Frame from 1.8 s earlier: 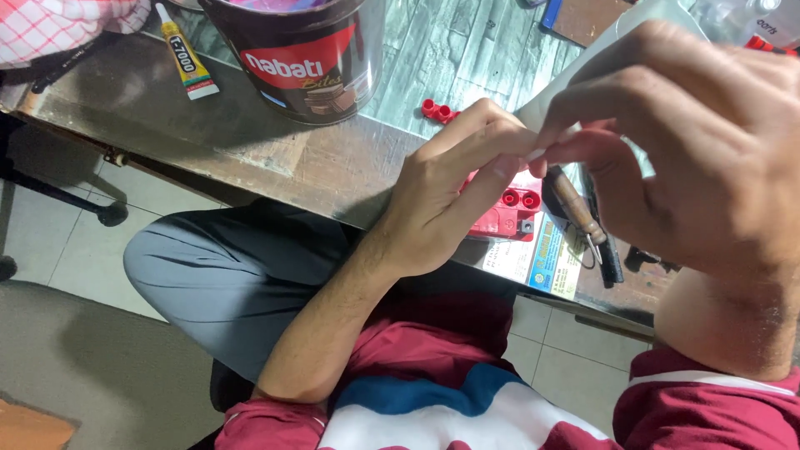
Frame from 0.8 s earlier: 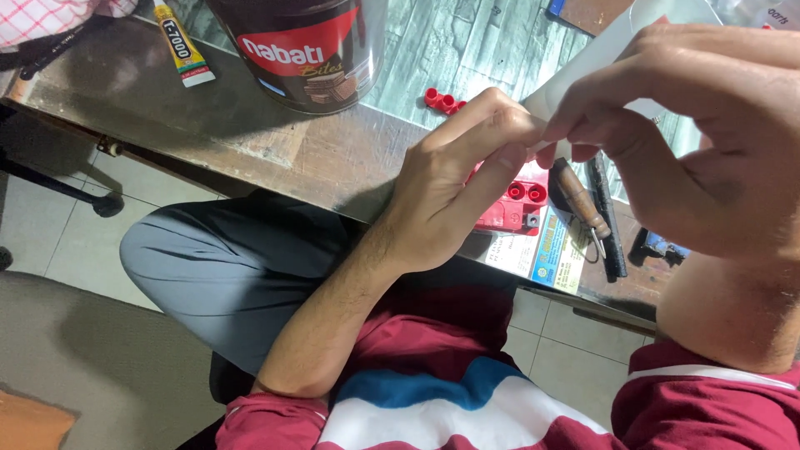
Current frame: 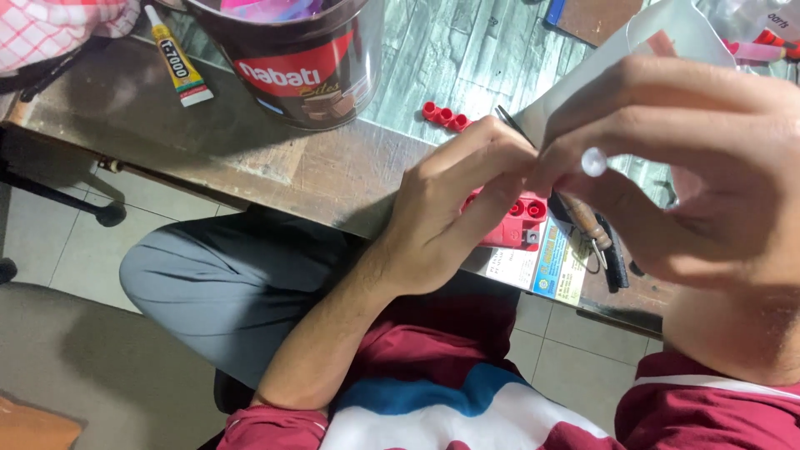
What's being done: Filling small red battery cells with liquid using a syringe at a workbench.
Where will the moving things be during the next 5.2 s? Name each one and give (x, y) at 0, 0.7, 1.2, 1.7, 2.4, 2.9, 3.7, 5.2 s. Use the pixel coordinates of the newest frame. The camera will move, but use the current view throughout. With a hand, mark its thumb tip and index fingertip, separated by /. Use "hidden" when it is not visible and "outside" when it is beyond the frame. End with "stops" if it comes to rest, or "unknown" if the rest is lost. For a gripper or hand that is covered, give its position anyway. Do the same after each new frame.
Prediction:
thin clear plastic syringe: (569, 170) (578, 172) (575, 154) (567, 164) outside hidden hidden hidden
brown Nabati wafer tin: (294, 53) (294, 53) (294, 53) (294, 53) (336, 11) (332, 2) (299, 10) outside
left hand: (516, 175)/(540, 183) (512, 170)/(541, 174) (517, 144)/(550, 161) (438, 142)/(441, 92) (333, 78)/outside (314, 127)/outside (318, 128)/outside (325, 133)/outside
right hand: (557, 151)/(530, 186) (596, 127)/(568, 169) (596, 100)/(556, 137) (551, 172)/(527, 170) outside unknown

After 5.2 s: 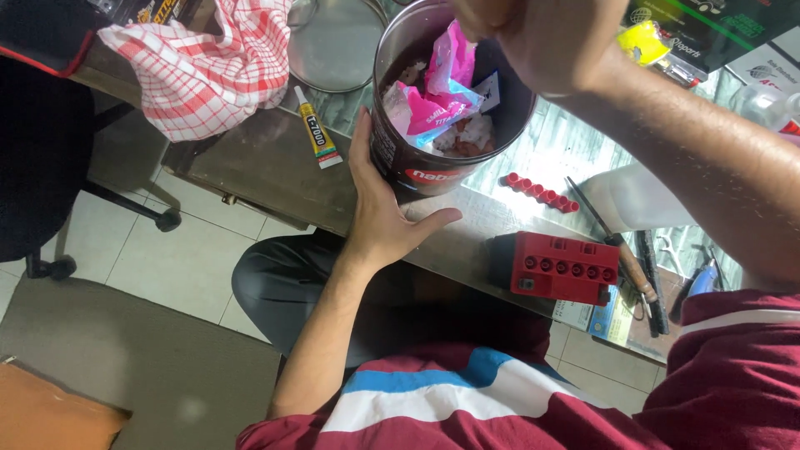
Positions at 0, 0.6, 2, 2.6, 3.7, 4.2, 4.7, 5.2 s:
thin clear plastic syringe: hidden (503, 90) (578, 90) (565, 137) (574, 182) (560, 176) (609, 267) (600, 267)
brown Nabati wafer tin: (450, 100) (503, 177) stops
left hand: (460, 215)/(363, 120) (436, 220)/(344, 137) (499, 111)/(526, 107) (530, 127)/(533, 137) (517, 141)/(542, 148) (540, 177)/(573, 149) (595, 268)/(618, 268) (593, 268)/(610, 267)

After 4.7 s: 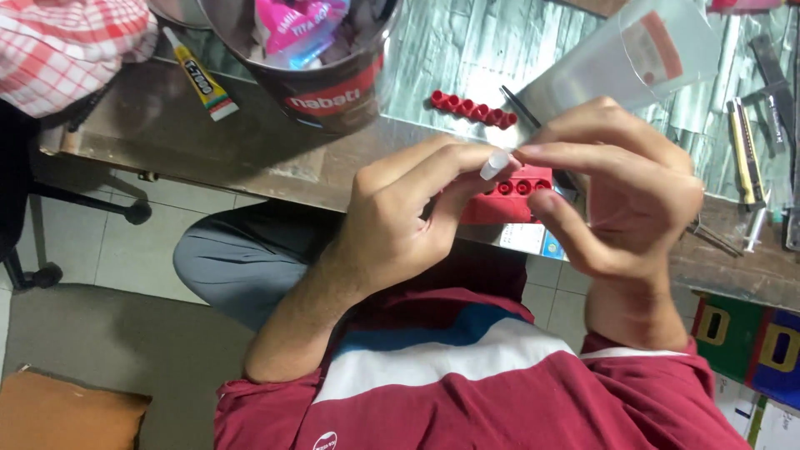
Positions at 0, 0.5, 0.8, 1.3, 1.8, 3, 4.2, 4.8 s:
thin clear plastic syringe: (495, 166) (495, 171) (496, 170) (504, 175) (504, 174) (512, 179) (513, 167) (523, 168)
left hand: (483, 172)/(503, 165) (488, 173)/(503, 168) (488, 173)/(503, 165) (498, 182)/(503, 166) (495, 181)/(499, 170) (495, 178)/(500, 174) (490, 196)/(502, 192) (472, 215)/(515, 180)
right hand: (528, 191)/(530, 157) (519, 173)/(514, 158) (517, 169)/(512, 159) (519, 168)/(513, 157) (510, 179)/(508, 161) (523, 157)/(562, 199) (506, 170)/(526, 164) (540, 164)/(592, 173)

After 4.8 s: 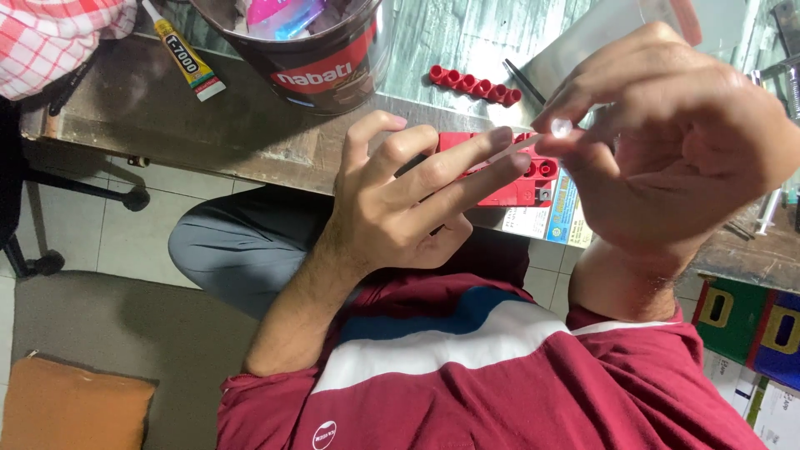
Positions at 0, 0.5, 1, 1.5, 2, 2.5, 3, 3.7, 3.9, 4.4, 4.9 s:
thin clear plastic syringe: (522, 145) (509, 147) (523, 141) (532, 142) (529, 138) (547, 143) (544, 137) (535, 145) (560, 155) (617, 22) hidden
left hand: (467, 198)/(514, 159) (489, 174)/(484, 135) (481, 184)/(507, 165) (482, 191)/(511, 156) (480, 187)/(514, 157) (469, 197)/(523, 165) (474, 190)/(520, 159) (486, 205)/(516, 170) (484, 228)/(491, 189) (255, 234)/(202, 195) (279, 233)/(222, 196)
right hand: (541, 140)/(597, 150) (518, 126)/(529, 130) (537, 116)/(531, 132) (557, 124)/(547, 124) (541, 124)/(538, 121) (568, 114)/(571, 125) (568, 110)/(571, 119) (538, 137)/(529, 133) (547, 166)/(517, 169) (661, 43)/(606, 88) unknown

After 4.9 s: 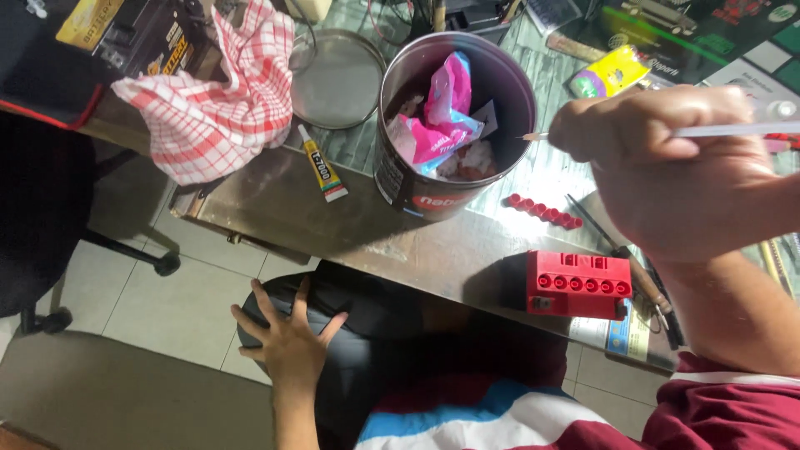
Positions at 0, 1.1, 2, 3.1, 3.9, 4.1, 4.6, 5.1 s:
thin clear plastic syringe: (662, 132) (467, 136) (485, 55) (496, 114) (525, 105) (527, 94) (554, 81) (514, 104)
left hand: (348, 319)/(305, 279) (343, 311)/(304, 279) (342, 310)/(303, 280) (343, 312)/(304, 279) (341, 309)/(299, 284) (343, 303)/(294, 278) (340, 267)/(301, 274) (340, 259)/(303, 274)
right hand: outside/(694, 150) (484, 105)/(502, 147) outside/(520, 49) (521, 104)/(500, 131) (560, 93)/(532, 94) (560, 63)/(519, 68) (635, 22)/(593, 49) (576, 87)/(557, 97)

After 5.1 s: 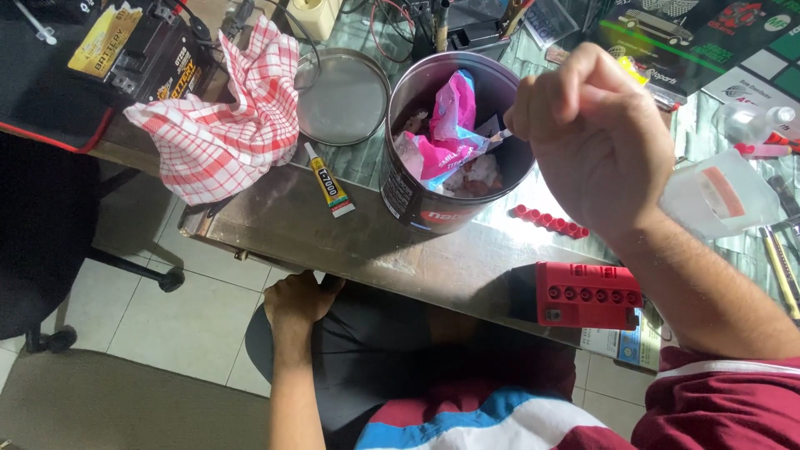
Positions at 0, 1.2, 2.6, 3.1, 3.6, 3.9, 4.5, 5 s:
thin clear plastic syringe: (525, 122) (564, 115) (558, 127) (547, 125) (532, 130) (564, 145) (565, 128) (569, 141)
right hand: (586, 105)/(567, 115) (594, 98)/(557, 118) (600, 118)/(560, 141) (591, 111)/(559, 131) (557, 117)/(506, 112) (636, 117)/(559, 145) (594, 103)/(555, 134) (601, 122)/(546, 158)

